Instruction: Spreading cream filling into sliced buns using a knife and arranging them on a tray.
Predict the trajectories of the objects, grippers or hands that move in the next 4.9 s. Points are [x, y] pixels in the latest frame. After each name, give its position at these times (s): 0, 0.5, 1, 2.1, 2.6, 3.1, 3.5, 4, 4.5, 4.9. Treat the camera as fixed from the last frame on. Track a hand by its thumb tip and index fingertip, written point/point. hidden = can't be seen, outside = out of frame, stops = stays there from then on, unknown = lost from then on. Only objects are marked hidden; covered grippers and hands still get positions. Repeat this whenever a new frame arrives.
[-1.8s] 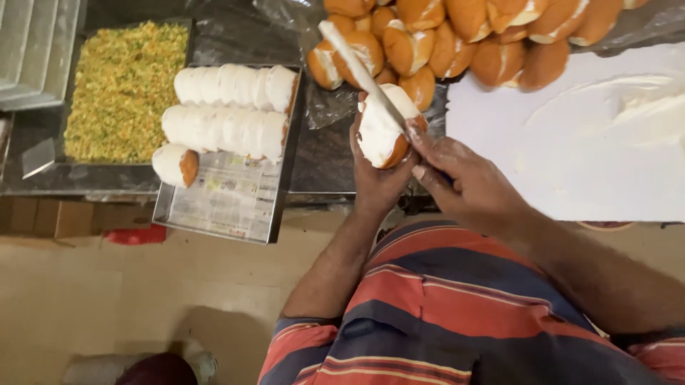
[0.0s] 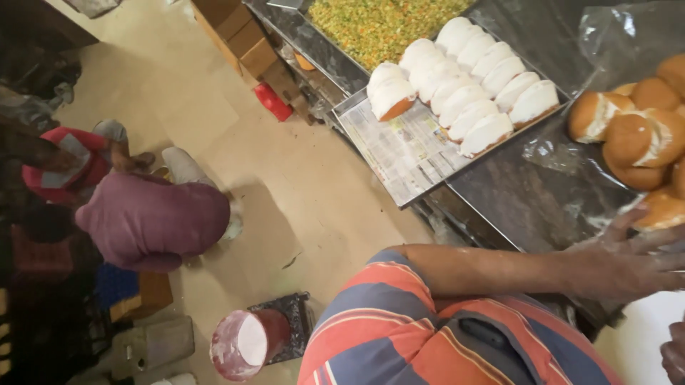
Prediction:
blue-handled spreading knife: hidden outside outside outside outside outside [652, 329] outside outside outside
left hand: [659, 280]/outside [645, 274]/outside outside [660, 146]/[677, 138] [673, 213]/outside outside outside outside outside outside

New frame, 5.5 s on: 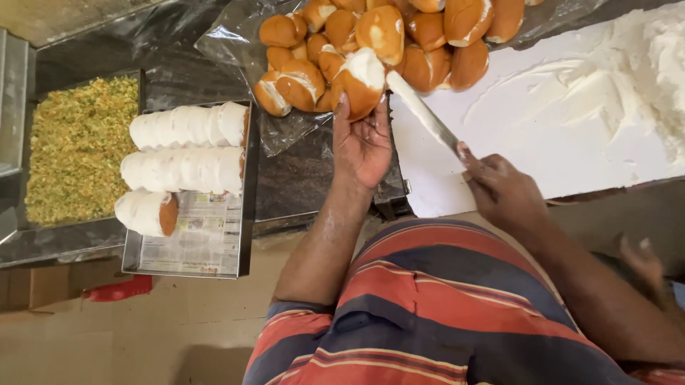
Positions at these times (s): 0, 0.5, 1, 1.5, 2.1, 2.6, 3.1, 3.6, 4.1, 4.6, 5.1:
blue-handled spreading knife: [447, 139] [432, 107] [434, 116] [383, 134] [385, 135] [416, 131] [425, 113] [392, 129] [416, 131] [349, 124] [406, 157]
cream-filled bun: [359, 84] [377, 110] [392, 117] [388, 115] [383, 169] [364, 146] [361, 114] [308, 106] [313, 126] [329, 142] [210, 181]
left hand: [343, 98]/[356, 84] [394, 137]/[383, 110] [415, 148]/[363, 95] [413, 144]/[374, 105] [354, 158]/[379, 134] [343, 123]/[368, 115] [332, 111]/[363, 101] [299, 115]/[314, 98] [345, 153]/[316, 115] [373, 161]/[318, 118] [245, 174]/[220, 176]
right hand: [468, 180]/[460, 154] [457, 164]/[449, 119] [446, 163]/[440, 116] [424, 194]/[402, 147] [428, 174]/[411, 144] [464, 161]/[441, 137] [448, 167]/[438, 128] [427, 170]/[416, 149] [428, 152]/[416, 122] [383, 178]/[368, 130] [444, 202]/[427, 173]

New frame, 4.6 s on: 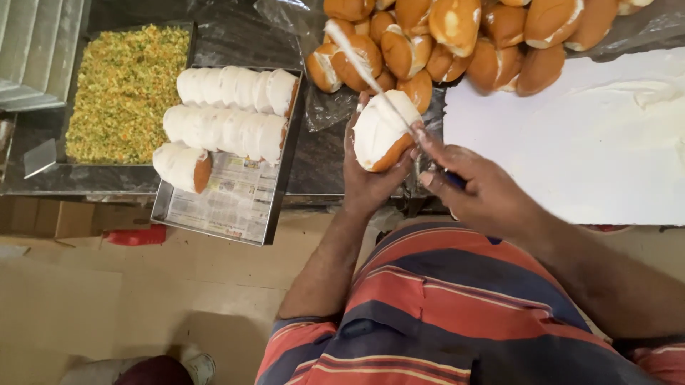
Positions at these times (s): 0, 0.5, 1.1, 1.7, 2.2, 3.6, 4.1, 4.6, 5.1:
blue-handled spreading knife: [398, 113] [447, 156] [554, 133] [585, 165] outside [612, 158] [684, 97] [646, 155] [672, 152]
cream-filled bun: [385, 130] [273, 142] [213, 165] stops
left hand: [414, 156]/[365, 103] [280, 150]/[254, 148] [224, 173]/[191, 197] [389, 135]/[362, 121] [387, 153]/[373, 131] [386, 148]/[379, 130] [384, 149]/[378, 136] [389, 145]/[385, 135] [396, 148]/[390, 138]
right hand: [425, 174]/[417, 123] [480, 209]/[467, 176] [560, 167]/[563, 176] [575, 217]/[584, 207] outside [620, 191]/[616, 187] [673, 110]/outside [649, 197]/[651, 169] [667, 199]/[675, 166]

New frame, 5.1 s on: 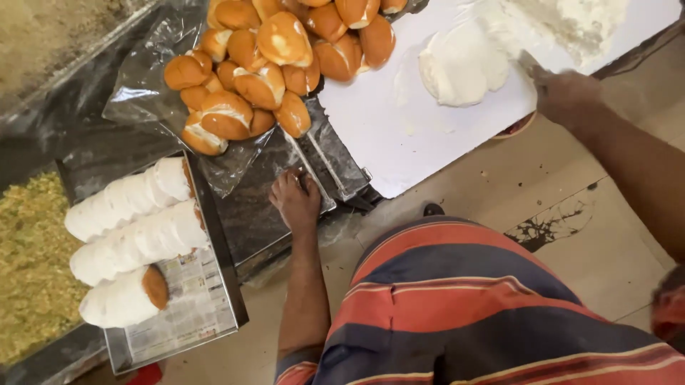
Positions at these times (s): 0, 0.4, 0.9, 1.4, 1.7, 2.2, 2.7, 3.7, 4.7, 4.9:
blue-handled spreading knife: [524, 60] [476, 80] [489, 119] [481, 83] [497, 93] [506, 95] [524, 74] [501, 86] [447, 132] [502, 84]
right hand: [543, 100]/[535, 69] [498, 105]/[489, 89] [528, 99]/[529, 82] [503, 95]/[502, 104] [510, 121]/[520, 127] [530, 120]/[510, 93] [529, 94]/[527, 90] [513, 125]/[497, 90] [505, 116]/[502, 107] [507, 121]/[504, 112]

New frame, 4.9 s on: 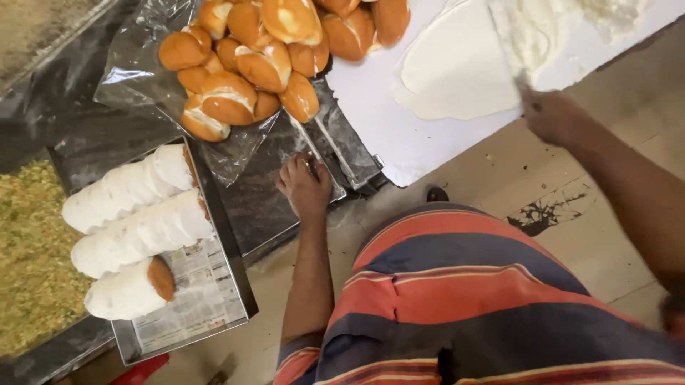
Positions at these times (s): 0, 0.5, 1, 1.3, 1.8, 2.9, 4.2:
blue-handled spreading knife: [516, 71] [545, 66] [487, 112] [465, 109] [503, 106] [495, 125] [543, 66]
right hand: [520, 110]/[516, 101] [516, 123]/[517, 113] [500, 133]/[491, 115] [490, 102]/[491, 117] [522, 116]/[517, 92] [501, 166]/[505, 159] [557, 98]/[556, 108]

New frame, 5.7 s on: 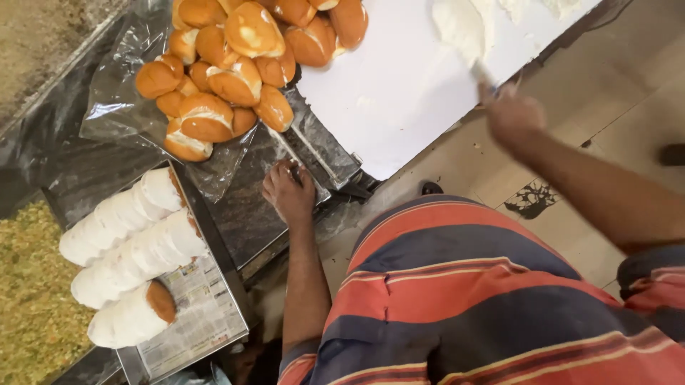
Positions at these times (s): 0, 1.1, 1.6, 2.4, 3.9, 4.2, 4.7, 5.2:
blue-handled spreading knife: [476, 68] [496, 70] [491, 95] [443, 104] [425, 134] [471, 113] [471, 56] [545, 39]
left hand: [302, 170]/[292, 164] [298, 171]/[288, 165] [297, 170]/[286, 163] [297, 168]/[287, 161] [304, 173]/[295, 168] [296, 171]/[282, 161] [285, 152]/[276, 151] [301, 172]/[289, 164]
right hand: [504, 108]/[486, 81] [507, 88]/[502, 80] [506, 136]/[498, 114] [463, 124]/[455, 144] [454, 165]/[458, 171] [498, 132]/[505, 158] [485, 101]/[484, 93] [535, 99]/[538, 61]

